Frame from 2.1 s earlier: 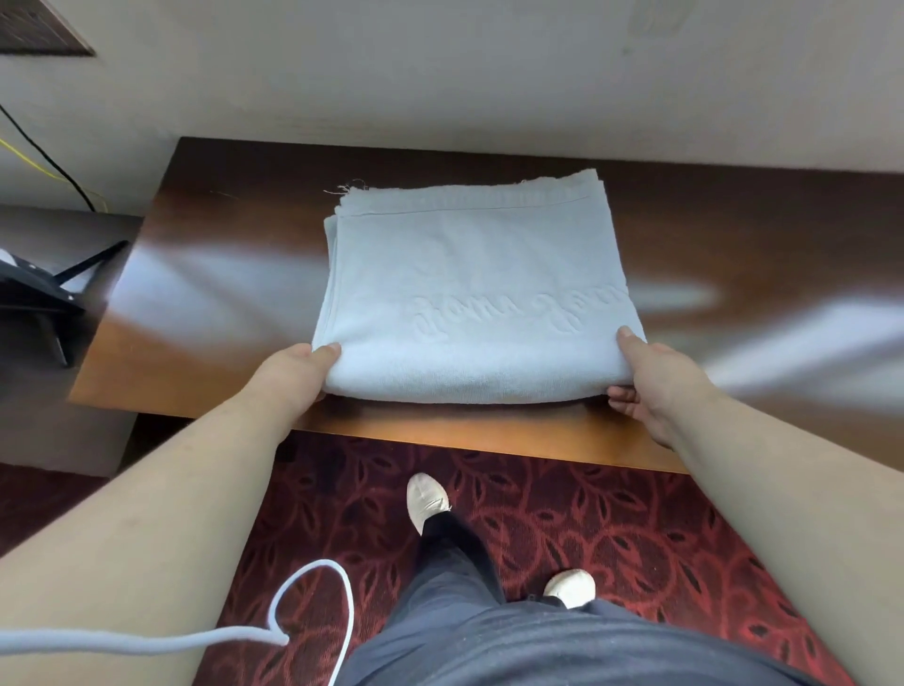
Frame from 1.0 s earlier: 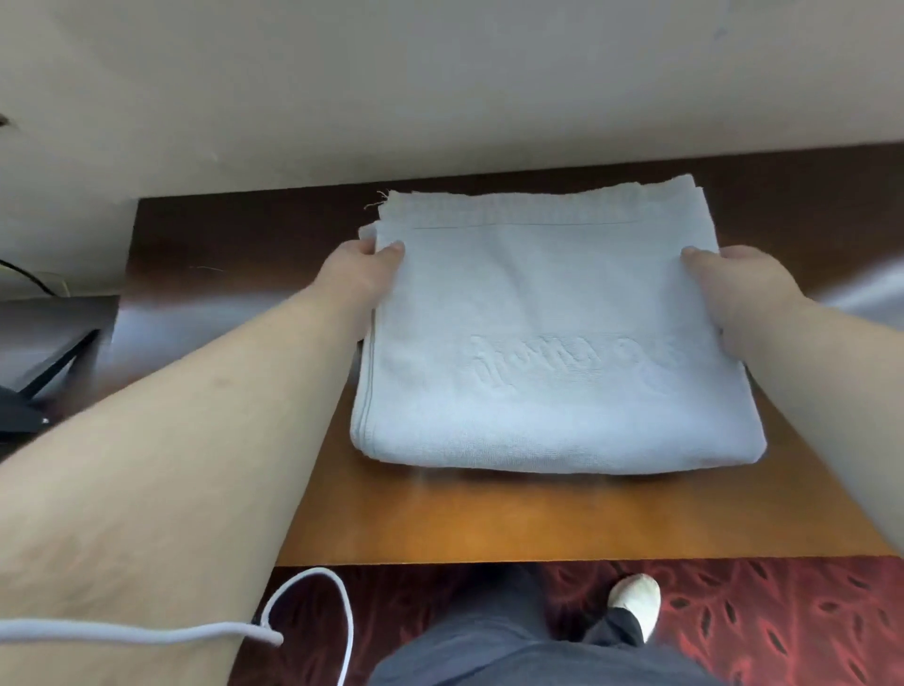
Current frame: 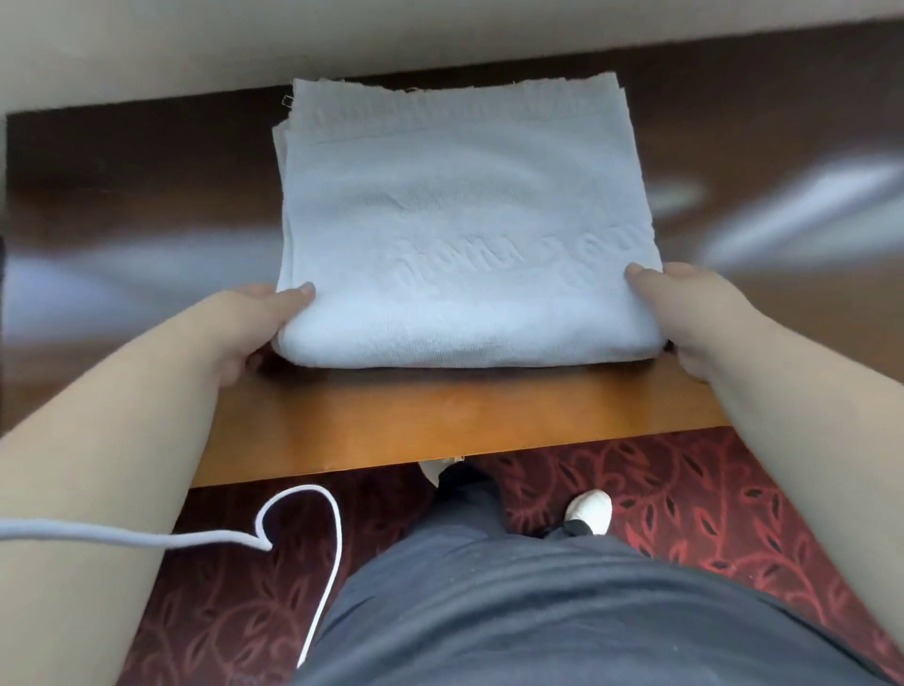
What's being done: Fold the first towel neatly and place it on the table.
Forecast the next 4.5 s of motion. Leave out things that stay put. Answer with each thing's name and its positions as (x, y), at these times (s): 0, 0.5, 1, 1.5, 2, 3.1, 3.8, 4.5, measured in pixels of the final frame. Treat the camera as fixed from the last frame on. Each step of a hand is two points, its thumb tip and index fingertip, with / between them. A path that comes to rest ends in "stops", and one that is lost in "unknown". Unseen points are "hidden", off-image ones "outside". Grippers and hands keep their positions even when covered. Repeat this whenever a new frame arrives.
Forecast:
white towel with embossed lettering: (463, 226) (475, 259) (475, 278) (475, 278) (475, 278) (446, 285) (458, 282) (450, 285)
left hand: (312, 282)/(311, 308) (303, 326)/(288, 357) (369, 402)/(337, 332) (352, 303)/(343, 279) (357, 208)/(326, 167) (343, 213)/(324, 167) (359, 337)/(329, 341) (318, 372)/(317, 437)
right hand: (630, 259)/(629, 275) (642, 292)/(661, 269) (633, 383)/(623, 313) (619, 357)/(631, 331) (352, 188)/(354, 165) (323, 175)/(338, 171) (319, 150)/(342, 150) (303, 153)/(328, 144)

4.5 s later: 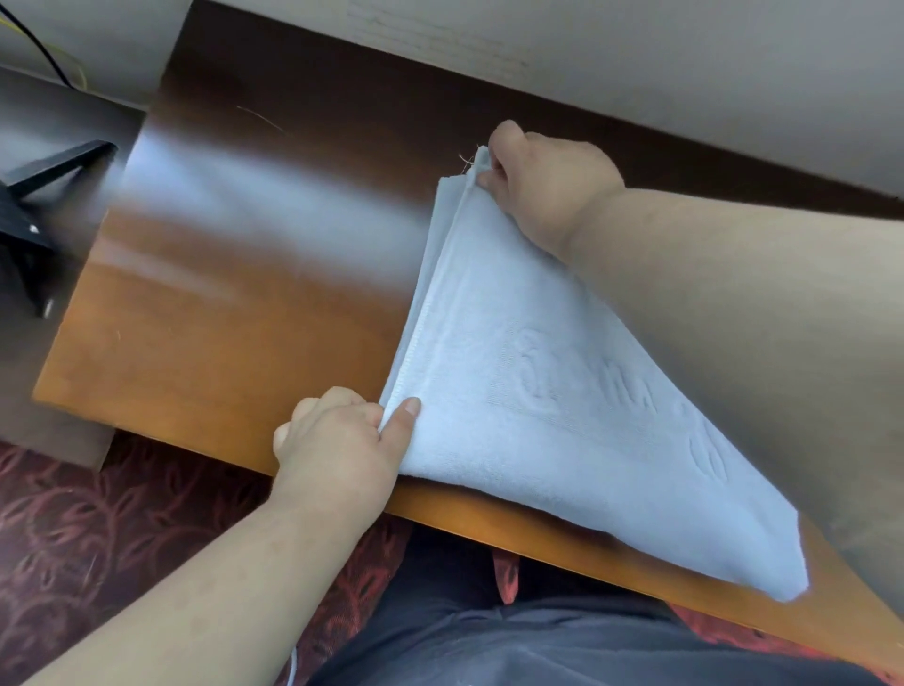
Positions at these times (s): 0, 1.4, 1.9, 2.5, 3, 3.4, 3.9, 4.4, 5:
white towel with embossed lettering: (582, 371) (645, 430) (641, 313) (619, 305) (623, 301) (623, 301) (623, 301) (623, 301) (632, 316)
left hand: (407, 399)/(375, 462) (405, 453)/(428, 368) (465, 172)/(438, 144) (484, 232)/(441, 161) (624, 272)/(644, 214) (636, 306)/(650, 233) (636, 297)/(654, 220) (536, 252)/(529, 185) (502, 212)/(436, 253)
right hand: (483, 162)/(512, 163) (840, 616)/outside (902, 306)/outside (838, 310)/(815, 325) (763, 303)/(793, 254) (672, 306)/(732, 233) (686, 293)/(740, 225) (739, 305)/(789, 255) (827, 340)/(796, 366)

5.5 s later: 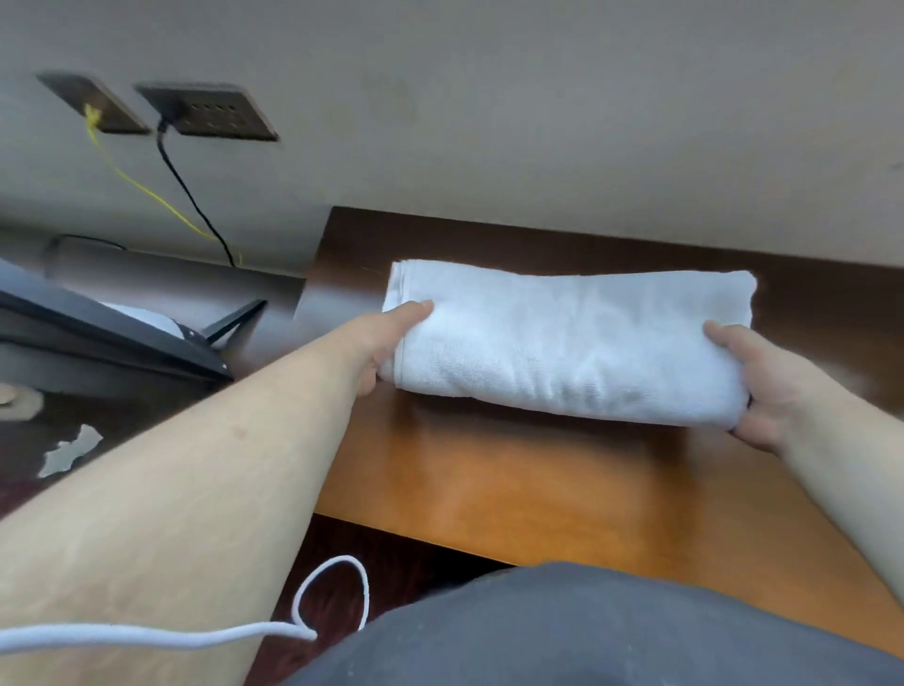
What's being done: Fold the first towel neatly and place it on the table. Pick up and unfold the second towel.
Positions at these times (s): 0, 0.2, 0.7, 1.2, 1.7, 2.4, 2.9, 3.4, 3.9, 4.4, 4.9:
white towel with embossed lettering: (565, 344) (460, 285) (418, 249) (430, 248) stops
left hand: (433, 304)/(428, 327) (328, 245)/(325, 252) (314, 215)/(301, 221) (408, 221)/(412, 186) outside unknown
right hand: (698, 328)/(681, 334) (583, 264)/(578, 273) (530, 248)/(543, 235) (532, 217)/(571, 200) outside unknown

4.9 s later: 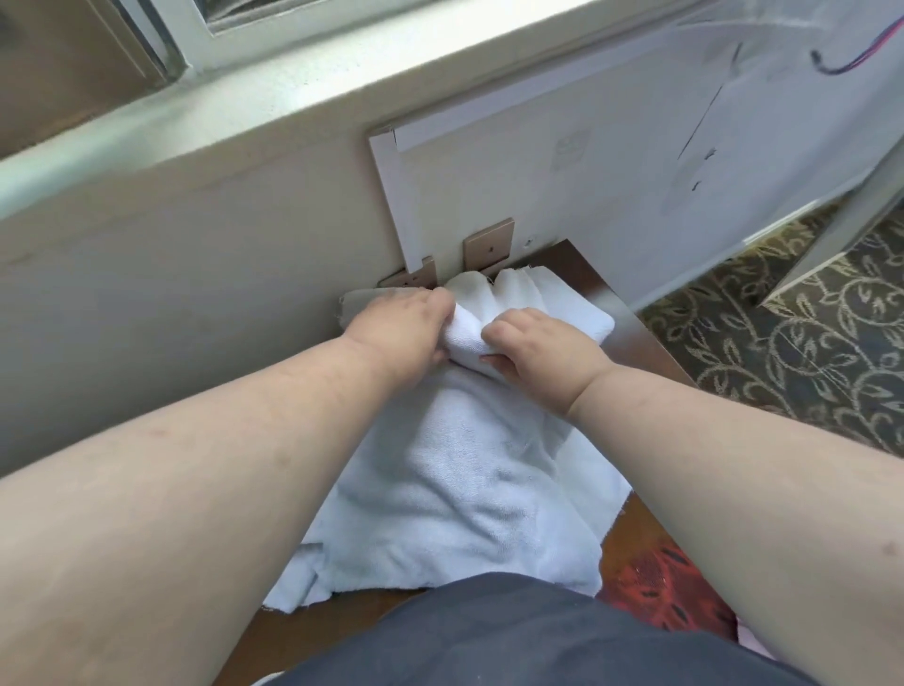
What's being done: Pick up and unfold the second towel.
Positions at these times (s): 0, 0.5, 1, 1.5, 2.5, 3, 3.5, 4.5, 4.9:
plain white frayed towel: (452, 446) (454, 444) (442, 442) (437, 458) (38, 641) outside outside outside outside
left hand: (443, 343)/(444, 315) (382, 332)/(374, 320) (370, 315)/(342, 271) (384, 341)/(379, 323) outside outside outside outside outside
right hand: (487, 354)/(497, 345) (505, 388)/(512, 370) (423, 341)/(424, 273) (427, 333)/(390, 310) (256, 437)/(293, 412) outside outside outside outside

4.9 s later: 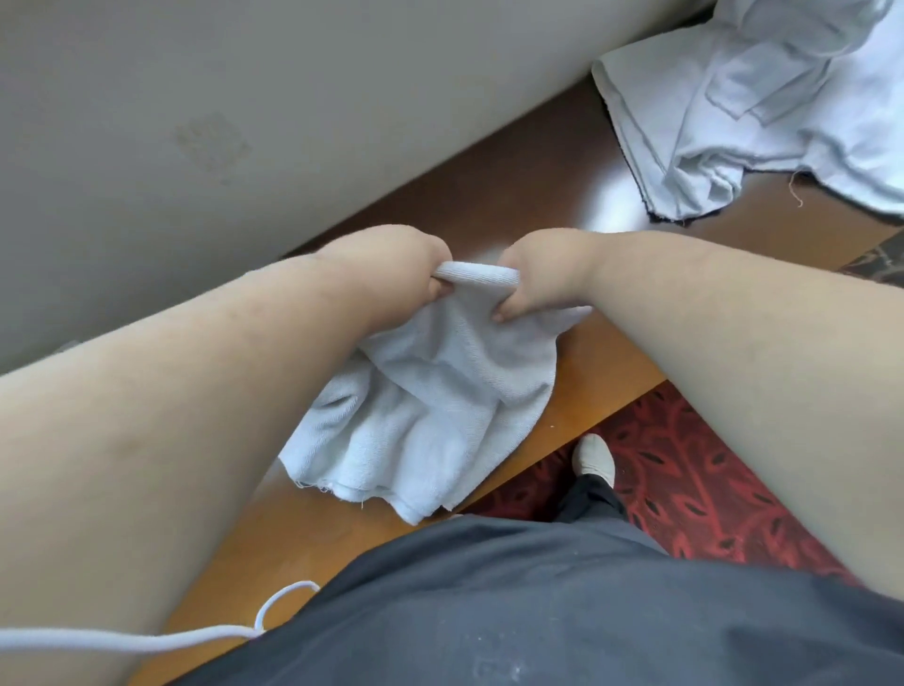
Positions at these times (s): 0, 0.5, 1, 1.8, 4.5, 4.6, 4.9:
plain white frayed towel: (431, 389) (453, 343) (452, 328) (469, 272) (511, 290) (496, 302) (517, 305)
left hand: (447, 281)/(435, 289) (515, 242)/(508, 231) (550, 194)/(530, 185) (464, 84)/(431, 104) unknown
right hand: (491, 320)/(509, 304) (539, 241)/(534, 236) (540, 222)/(531, 218) (616, 240)/(602, 246) (654, 282)/(685, 306) (659, 275)/(693, 302) (667, 273)/(690, 272)

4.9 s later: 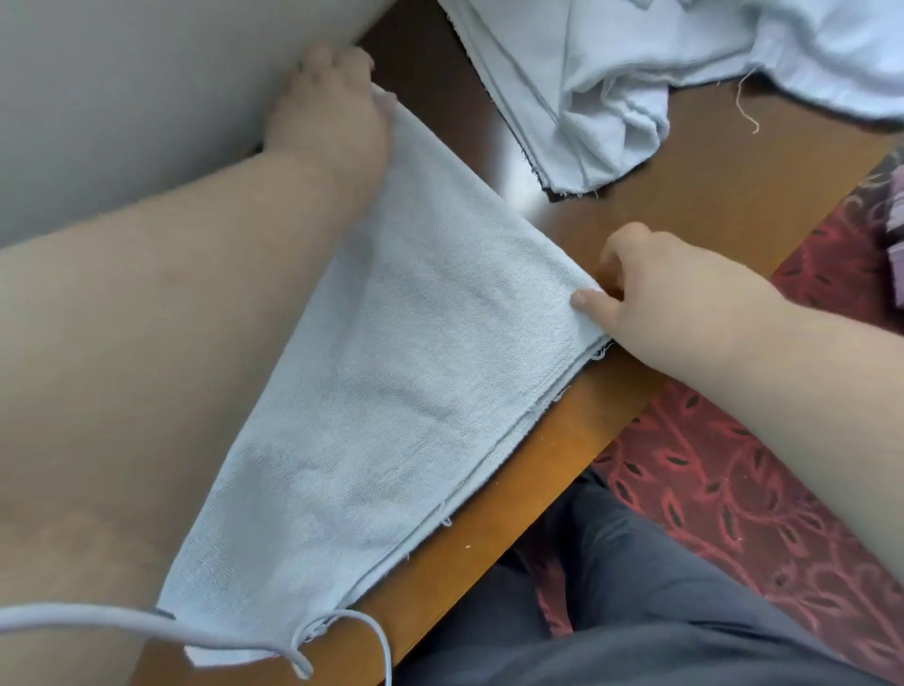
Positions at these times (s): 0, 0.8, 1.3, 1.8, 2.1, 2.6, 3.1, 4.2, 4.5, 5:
plain white frayed towel: (388, 368) (298, 397) (298, 397) (319, 384) (250, 454) (197, 538) (172, 569) (168, 614) (113, 665) outside
left hand: (366, 91)/(341, 63) (395, 295)/(354, 246) (66, 558)/(67, 548) (96, 556)/(129, 521) (83, 552)/(138, 512) outside outside outside outside outside
right hand: (582, 283)/(614, 268) (445, 379)/(415, 315) (39, 478)/(95, 456) (82, 495)/(57, 428) outside outside outside outside outside outside

